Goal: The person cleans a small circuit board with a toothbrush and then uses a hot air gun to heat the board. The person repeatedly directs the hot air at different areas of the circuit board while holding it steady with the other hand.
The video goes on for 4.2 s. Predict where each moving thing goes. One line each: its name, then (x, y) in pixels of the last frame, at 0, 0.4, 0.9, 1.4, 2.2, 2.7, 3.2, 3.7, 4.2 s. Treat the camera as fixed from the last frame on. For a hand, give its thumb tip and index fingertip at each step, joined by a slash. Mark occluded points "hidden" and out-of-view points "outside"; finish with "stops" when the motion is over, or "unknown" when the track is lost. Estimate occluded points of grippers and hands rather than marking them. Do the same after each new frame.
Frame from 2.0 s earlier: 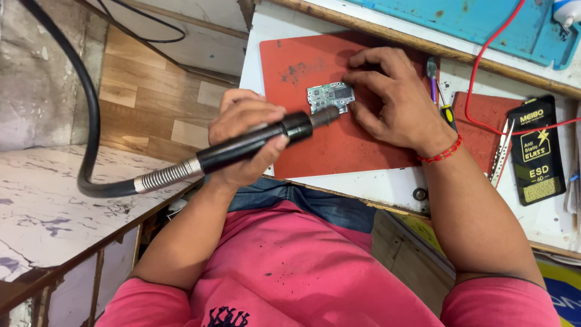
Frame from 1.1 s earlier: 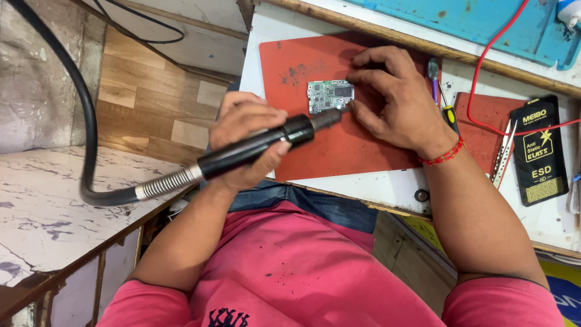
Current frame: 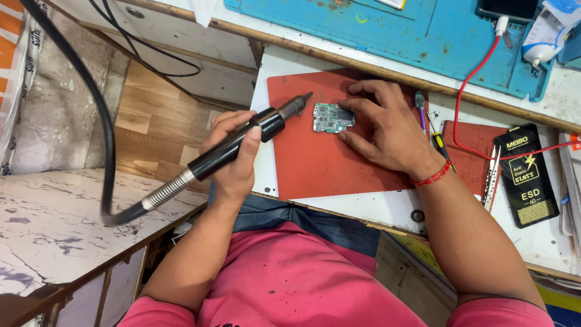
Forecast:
black hot air gun with hose: (234, 147) (244, 163) (248, 165) (247, 165) (224, 157) (228, 154) (234, 155) (229, 154) (244, 159)
left hand: (263, 136)/(256, 122) (274, 151)/(267, 136) (277, 154)/(271, 137) (272, 152)/(266, 135) (252, 137)/(249, 128) (250, 137)/(248, 126) (258, 139)/(254, 126) (253, 139)/(253, 128) (274, 151)/(270, 136)
right hand: (344, 135)/(342, 102) (350, 136)/(343, 107) (350, 135)/(344, 105) (355, 128)/(348, 103) stops

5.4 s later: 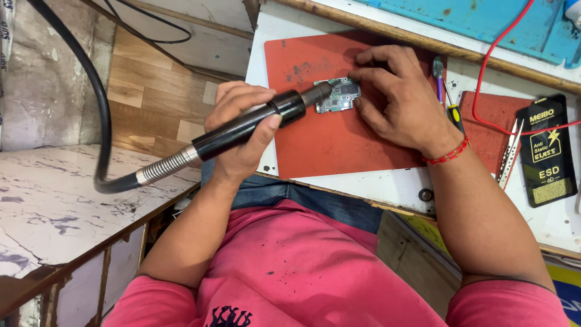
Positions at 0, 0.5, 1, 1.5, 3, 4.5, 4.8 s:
black hot air gun with hose: (245, 128) (245, 130) (251, 140) (250, 143) (245, 143) (247, 137) (252, 144)
left hand: (282, 122)/(272, 102) (285, 126)/(275, 103) (287, 130)/(279, 110) (282, 129)/(273, 108) (277, 127)/(268, 111) (286, 133)/(277, 112) (287, 131)/(275, 110)

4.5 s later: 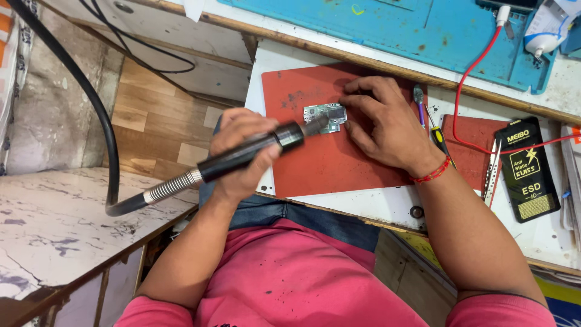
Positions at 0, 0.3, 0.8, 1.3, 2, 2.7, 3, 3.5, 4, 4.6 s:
black hot air gun with hose: (247, 153) (252, 159) (246, 156) (234, 149) (239, 151) (247, 157) (241, 147) (243, 147) (251, 157) (257, 154)
left hand: (284, 150)/(275, 131) (284, 148)/(273, 128) (275, 143)/(265, 127) (262, 136)/(256, 122) (266, 137)/(259, 121) (278, 145)/(267, 125) (276, 142)/(266, 121) (281, 148)/(270, 128) (285, 152)/(276, 131) (289, 151)/(280, 127)
right hand: (350, 123)/(343, 100) (350, 122)/(343, 99) (350, 121)/(345, 97) (341, 131)/(337, 96) (347, 130)/(339, 95) stops

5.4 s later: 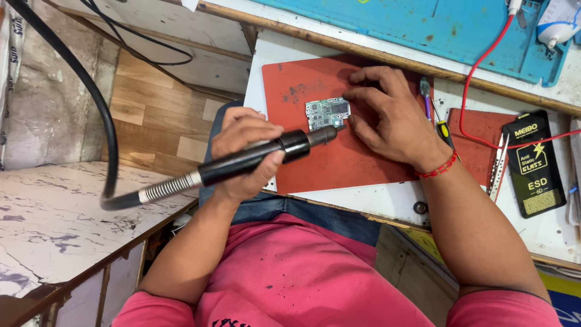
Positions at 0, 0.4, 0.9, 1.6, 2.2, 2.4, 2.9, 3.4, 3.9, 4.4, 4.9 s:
black hot air gun with hose: (251, 160) (231, 149) (240, 154) (246, 158) (234, 141) (235, 143) (230, 156) (242, 157) (241, 140) (226, 133) (249, 145)
small green circuit board: (327, 114) (331, 111) (333, 106) (332, 105) (330, 103) (332, 102) (330, 111) (327, 106) (329, 100) (327, 99) (335, 101)
left hand: (282, 148)/(275, 130) (267, 139)/(260, 127) (268, 139)/(261, 123) (272, 142)/(264, 127) (267, 133)/(262, 121) (267, 132)/(260, 119) (259, 143)/(255, 126) (271, 145)/(263, 125) (272, 138)/(267, 115) (261, 129)/(255, 107) (281, 136)/(271, 115)
right hand: (355, 119)/(348, 96) (353, 120)/(348, 91) (347, 124)/(347, 89) (349, 122)/(346, 88) (353, 118)/(345, 89) (354, 115)/(345, 85) (354, 119)/(345, 91) (350, 113)/(343, 80) (354, 109)/(349, 77) (351, 107)/(349, 76) (357, 109)/(358, 82)

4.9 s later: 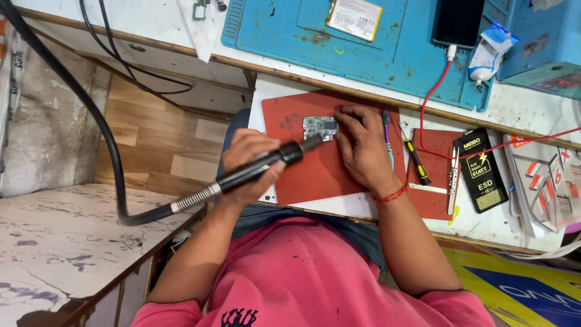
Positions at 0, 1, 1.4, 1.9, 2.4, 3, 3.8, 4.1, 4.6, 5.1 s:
black hot air gun with hose: (257, 169) (247, 162) (249, 160) (250, 162) (253, 173) (250, 157) (259, 168) (251, 159) (249, 158) (254, 160)

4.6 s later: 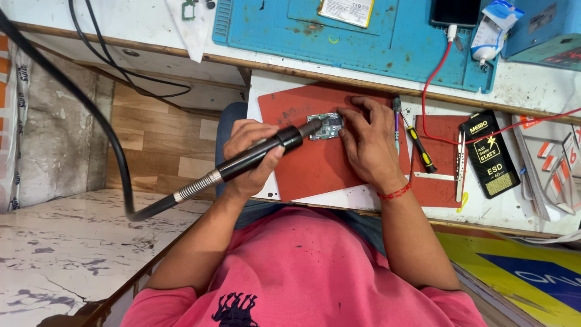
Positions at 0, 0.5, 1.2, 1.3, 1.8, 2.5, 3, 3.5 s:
small green circuit board: (325, 126) (326, 125) (325, 128) (327, 119) (339, 117) (336, 123) (333, 125) (329, 128)
right hand: (342, 131)/(339, 108) (343, 132)/(341, 110) (344, 130)/(341, 109) (345, 128)/(343, 107) (356, 123)/(357, 102) (354, 127)/(351, 106) (350, 129)/(347, 108) (347, 132)/(344, 111)

